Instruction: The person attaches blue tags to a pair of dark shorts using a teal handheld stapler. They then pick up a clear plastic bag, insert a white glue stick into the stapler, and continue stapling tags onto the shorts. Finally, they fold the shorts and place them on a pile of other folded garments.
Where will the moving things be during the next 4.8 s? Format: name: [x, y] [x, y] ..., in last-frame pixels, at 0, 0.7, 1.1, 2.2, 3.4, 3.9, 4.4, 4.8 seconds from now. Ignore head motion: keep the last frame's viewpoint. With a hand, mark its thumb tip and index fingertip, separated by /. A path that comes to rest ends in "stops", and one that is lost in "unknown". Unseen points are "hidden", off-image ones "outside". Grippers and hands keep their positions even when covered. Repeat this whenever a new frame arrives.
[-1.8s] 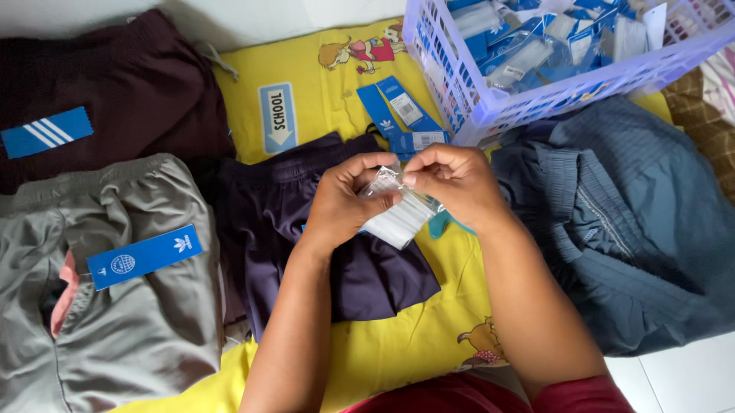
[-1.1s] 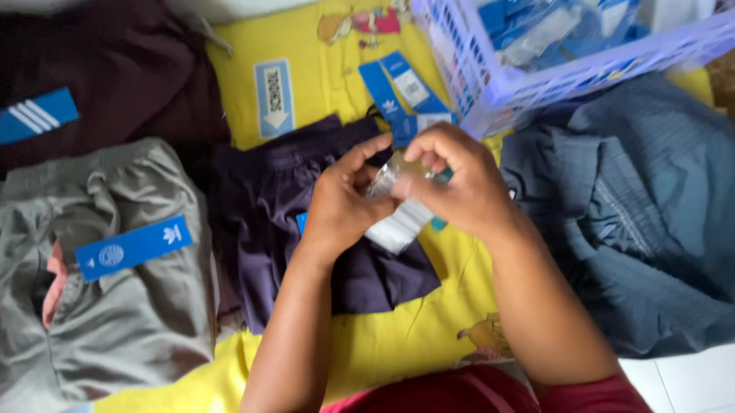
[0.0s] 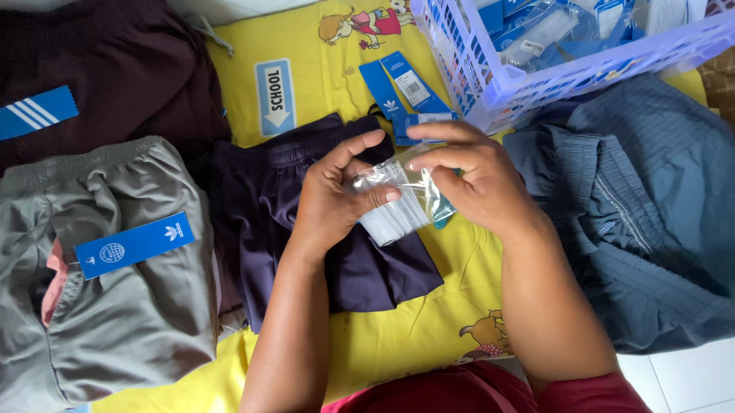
clear plastic bag of tag fasteners: [397, 204] [394, 202] [397, 193] [401, 149] [389, 61] stops
white plastic fastener strip: hidden hidden hidden [459, 186] hidden [478, 171] [463, 203] [452, 227]
teal tagging gun: [442, 210] [442, 210] [442, 210] [442, 210] [442, 210] [442, 210] [445, 204] [420, 202]
left hand: [401, 196]/[378, 137] [401, 180]/[394, 151] [380, 163]/[387, 156] [376, 154]/[367, 129] [372, 154]/[356, 124] [400, 172]/[402, 158] [409, 196]/[410, 178] [426, 206]/[428, 195]
right hand: [433, 161]/[413, 167] [414, 177]/[417, 169] [417, 167]/[420, 162] [443, 153]/[444, 147] [413, 67]/[415, 65] [482, 138]/[492, 114] [455, 224]/[458, 214] [444, 213]/[441, 199]

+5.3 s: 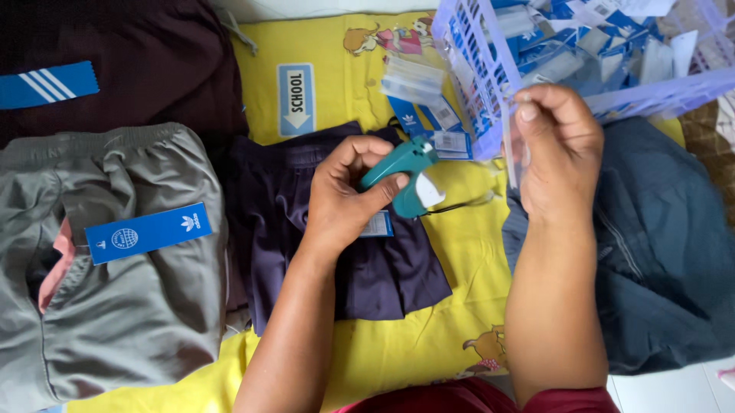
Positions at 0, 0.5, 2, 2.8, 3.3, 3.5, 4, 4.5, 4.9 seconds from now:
white plastic fastener strip: [514, 140] [472, 148] [469, 145] [470, 156] [469, 147] [466, 149] [471, 156] [447, 158] [467, 155]
teal tagging gun: [404, 172] [405, 177] [437, 193] [446, 189] [432, 165] [434, 165] [438, 169] [430, 174] [431, 177]
left hand: [404, 177]/[390, 154] [376, 151]/[375, 141] [429, 205]/[436, 185] [435, 192]/[432, 189] [420, 173]/[420, 166] [423, 178]/[423, 166] [434, 184]/[427, 173] [430, 181]/[424, 181] [421, 180]/[418, 179]
right hand: [525, 106]/[525, 99] [471, 151]/[478, 107] [465, 152]/[473, 129] [468, 163]/[486, 138] [467, 147]/[473, 133] [463, 148]/[465, 140] [454, 149]/[475, 151] [462, 168]/[442, 139] [459, 160]/[454, 151]

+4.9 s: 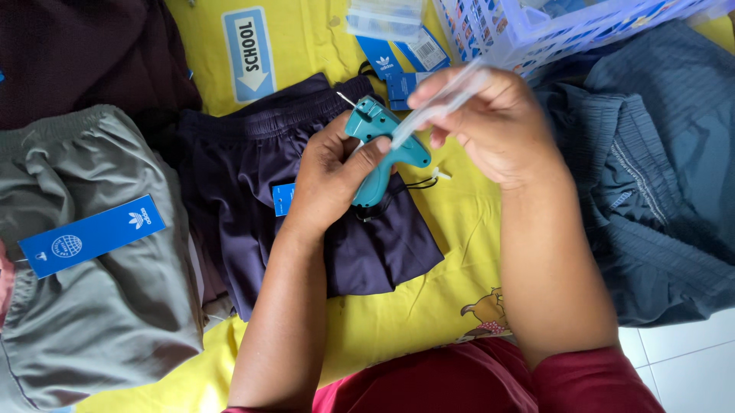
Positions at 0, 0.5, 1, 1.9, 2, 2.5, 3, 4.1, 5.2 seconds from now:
white plastic fastener strip: [441, 103] [461, 100] [457, 103] [444, 113] [444, 113] [446, 109] [434, 85] [356, 70] [343, 93]
teal tagging gun: [382, 143] [388, 141] [391, 145] [395, 149] [395, 149] [395, 149] [391, 143] [391, 111] [384, 143]
blue barcode hang tag: [285, 200] [285, 200] [285, 200] [285, 200] [285, 200] [285, 200] [285, 200] [329, 194] [352, 183]
left hand: [388, 142]/[386, 139] [398, 153]/[394, 139] [403, 159]/[392, 159] [408, 162]/[402, 152] [406, 162]/[404, 150] [405, 162]/[400, 151] [398, 150]/[393, 139] [295, 212]/[279, 195] [315, 180]/[305, 186]
right hand: [431, 111]/[425, 100] [439, 105]/[447, 81] [433, 110]/[437, 85] [412, 116]/[416, 103] [412, 117]/[416, 104] [414, 115]/[413, 102] [421, 124]/[417, 95] [364, 142]/[362, 118] [352, 178]/[361, 165]

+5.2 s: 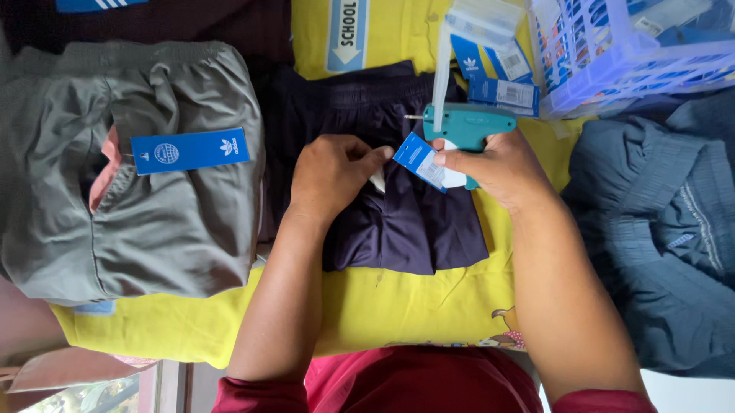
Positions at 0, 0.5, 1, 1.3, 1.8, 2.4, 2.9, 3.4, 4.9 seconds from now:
white plastic fastener strip: [442, 75] [446, 79] [447, 81] [456, 81] [421, 85] [404, 83] [374, 197] [368, 193] [385, 195]
teal tagging gun: [466, 130] [470, 130] [470, 131] [473, 131] [454, 134] [447, 132] [432, 179] stops
blue barcode hang tag: [424, 162] [427, 161] [426, 160] [422, 158] [414, 166] [403, 158] [392, 150] stops
left hand: [388, 153]/[374, 157] [379, 153]/[388, 155] [385, 153]/[387, 144] [385, 153]/[384, 142] [390, 170]/[402, 146] [380, 159]/[387, 137] [377, 152]/[385, 132] [376, 151]/[387, 133] [384, 145]/[387, 134]
right hand: [426, 157]/[439, 146] [428, 156]/[449, 149] [428, 157]/[447, 153] [431, 159]/[447, 156] [425, 157]/[431, 152] [415, 149]/[430, 132] [439, 180]/[424, 155] [440, 170]/[420, 153] [409, 163]/[413, 158]

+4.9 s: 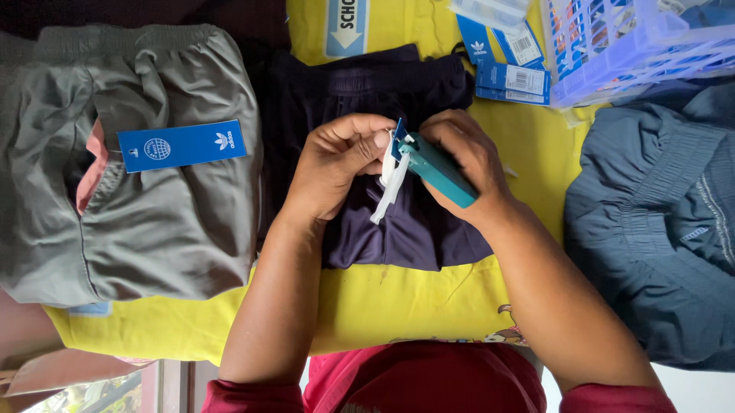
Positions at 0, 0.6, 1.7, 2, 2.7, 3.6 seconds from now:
white plastic fastener strip: [390, 189] [400, 180] [441, 142] [429, 132] [476, 67] [458, 78]
teal tagging gun: [439, 171] [445, 168] [374, 186] [403, 174] [502, 110] [278, 216]
blue barcode hang tag: [400, 138] [406, 143] [373, 148] [374, 145] [390, 151] [365, 170]
left hand: [389, 136]/[392, 124] [410, 164]/[413, 127] [411, 169]/[411, 122] [399, 159]/[382, 91] [364, 132]/[371, 138] [325, 129]/[300, 117]
right hand: [415, 155]/[419, 150] [419, 158]/[418, 156] [405, 155]/[415, 164] [416, 161]/[427, 158] [506, 129]/[547, 71] [394, 131]/[422, 121]

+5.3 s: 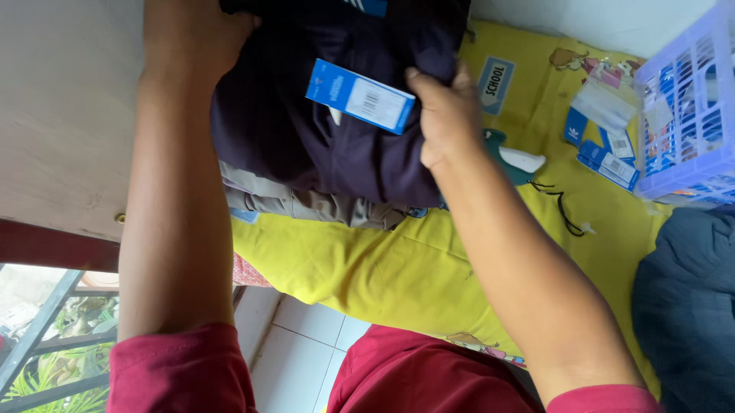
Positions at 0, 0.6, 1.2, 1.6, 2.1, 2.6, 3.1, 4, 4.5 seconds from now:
white plastic fastener strip: hidden hidden [441, 122] [465, 130] [491, 140] [505, 151] stops
teal tagging gun: [505, 158] [505, 158] [475, 158] [519, 164] [565, 193] [556, 191] stops
blue barcode hang tag: [361, 98] [358, 98] [348, 127] stops
folded dark purple shorts: [335, 109] [330, 117] [330, 126] [338, 126] stops
left hand: [251, 22]/outside [338, 163]/[324, 97] [285, 170]/[280, 114] [361, 206]/[383, 155] [382, 154]/[375, 114] [342, 133]/[316, 77] [319, 98]/[284, 75] [303, 89]/[291, 50] [282, 92]/[280, 84]
right hand: [409, 71]/[428, 53] [394, 86]/[412, 67] [454, 107]/[442, 87] [452, 131]/[452, 131] [490, 143]/[497, 132] [331, 132]/[355, 72] [350, 111]/[368, 68] [315, 145]/[333, 85] [500, 171]/[515, 133]

